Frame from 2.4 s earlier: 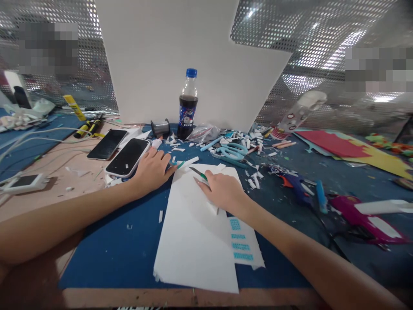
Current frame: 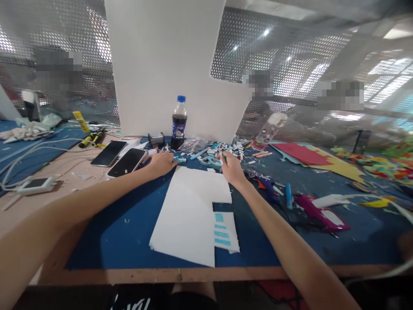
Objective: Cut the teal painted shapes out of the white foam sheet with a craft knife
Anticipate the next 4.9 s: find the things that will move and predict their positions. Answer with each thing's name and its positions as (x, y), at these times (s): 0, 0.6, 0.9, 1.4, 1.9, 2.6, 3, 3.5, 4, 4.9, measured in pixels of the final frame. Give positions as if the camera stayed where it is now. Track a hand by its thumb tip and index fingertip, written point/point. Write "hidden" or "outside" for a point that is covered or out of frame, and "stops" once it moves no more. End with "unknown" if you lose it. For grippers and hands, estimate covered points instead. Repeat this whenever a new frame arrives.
white foam sheet with teal shapes: (190, 214) (190, 214) (189, 219) (190, 218) (177, 214) (165, 216) (160, 214) (161, 219) (158, 223) (157, 224)
green craft knife: (223, 157) (215, 164) (226, 157) (229, 158) (228, 163) (226, 170) (206, 164) (201, 202) (202, 203) (206, 205)
right hand: (214, 158)/(215, 155) (207, 165)/(208, 162) (217, 163)/(219, 158) (221, 162)/(224, 156) unknown

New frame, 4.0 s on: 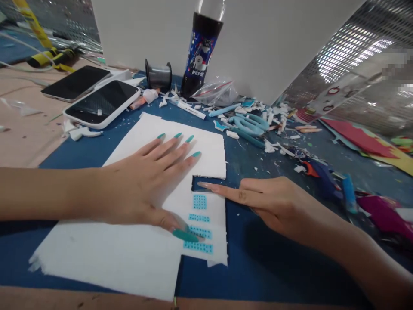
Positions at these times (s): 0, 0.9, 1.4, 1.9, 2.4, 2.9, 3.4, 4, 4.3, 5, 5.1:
white foam sheet with teal shapes: (145, 207) (142, 209) (140, 209) (142, 206) (143, 208) (143, 209) (143, 209) (142, 208) (140, 208) (148, 201) (148, 199)
green craft knife: (229, 187) (234, 191) (243, 194) hidden hidden hidden hidden hidden hidden (265, 201) (311, 157)
right hand: (249, 191)/(206, 184) (250, 194)/(201, 189) (266, 199)/(210, 193) unknown

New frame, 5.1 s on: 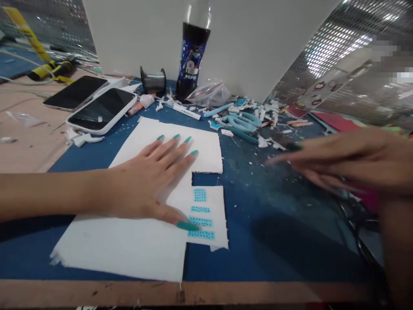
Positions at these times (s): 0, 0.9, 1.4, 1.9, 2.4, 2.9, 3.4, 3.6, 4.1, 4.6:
white foam sheet with teal shapes: (151, 199) (159, 179) (163, 170) stops
green craft knife: (294, 147) (255, 99) (212, 116) (207, 117) (207, 119) (207, 119) (206, 119) (205, 119) (203, 121) (202, 122)
right hand: (294, 162)/(269, 155) (234, 96)/(238, 116) (203, 97)/(211, 128) (192, 112)/(203, 144) (193, 113)/(201, 143) (189, 117)/(201, 138) (189, 117)/(200, 147) (187, 118)/(201, 147) (185, 117)/(198, 144) (184, 120)/(198, 144)

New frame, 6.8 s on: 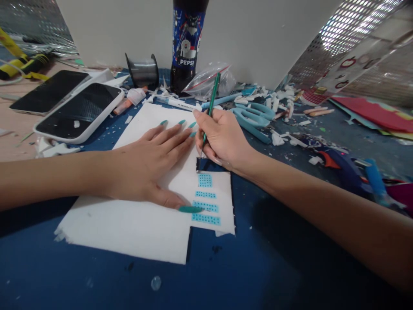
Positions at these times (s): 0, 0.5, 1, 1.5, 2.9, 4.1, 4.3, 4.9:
green craft knife: (210, 114) (205, 120) (205, 120) (204, 120) (216, 107) (205, 119) (208, 117) (222, 107)
right hand: (193, 109)/(204, 140) (187, 117)/(202, 150) (186, 121)/(200, 153) (186, 118)/(202, 153) (199, 96)/(211, 128) (188, 117)/(199, 153) (191, 116)/(199, 150) (206, 103)/(212, 132)

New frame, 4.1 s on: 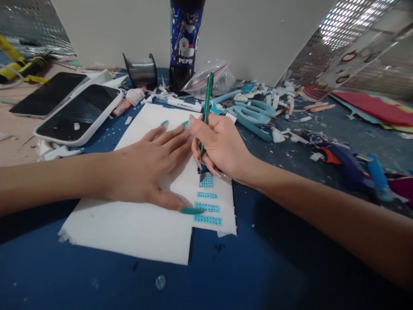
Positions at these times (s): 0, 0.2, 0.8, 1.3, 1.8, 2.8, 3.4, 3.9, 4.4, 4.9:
white foam sheet with teal shapes: (155, 185) (156, 185) (156, 185) (157, 186) (157, 185) (160, 183) (179, 193) (199, 245) (183, 309) (163, 261)
green craft knife: (206, 118) (208, 116) (222, 106) (210, 120) (213, 116) hidden outside (320, 273) (374, 130) (319, 171)
left hand: (190, 207)/(201, 143) (190, 206)/(201, 144) (189, 207)/(200, 141) (190, 207)/(200, 142) (187, 207)/(201, 143) (199, 210)/(201, 139) (198, 135)/(176, 97) (141, 176)/(122, 115) (175, 292)/(193, 212) (185, 296)/(231, 212)
right hand: (189, 117)/(200, 152) (191, 115)/(200, 149) (206, 102)/(213, 131) (192, 116)/(207, 150) (196, 110)/(204, 140) (318, 109)/(309, 133) (213, 301)/(236, 272) (266, 285)/(281, 243) unknown

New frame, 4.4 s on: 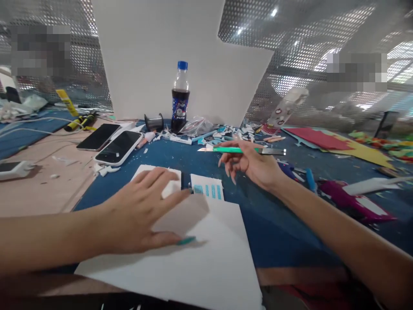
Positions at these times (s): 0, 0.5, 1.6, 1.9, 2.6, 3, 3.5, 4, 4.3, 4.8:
white foam sheet with teal shapes: (181, 237) (170, 221) (172, 210) stops
green craft knife: (242, 151) (239, 169) (234, 173) stops
left hand: (177, 228)/(185, 193) (182, 237)/(207, 197) (185, 234)/(209, 195) (184, 234)/(208, 195) (184, 234)/(209, 196) (183, 232)/(208, 196) (183, 233)/(209, 197) (181, 235)/(205, 193) stops
right hand: (235, 142)/(223, 148) (221, 158)/(218, 172) (216, 168)/(222, 183) (216, 167)/(223, 184) (212, 167)/(221, 184) (210, 169)/(220, 184) (222, 161)/(230, 187) (218, 166)/(233, 190) (219, 164)/(236, 188) (222, 162)/(237, 187)

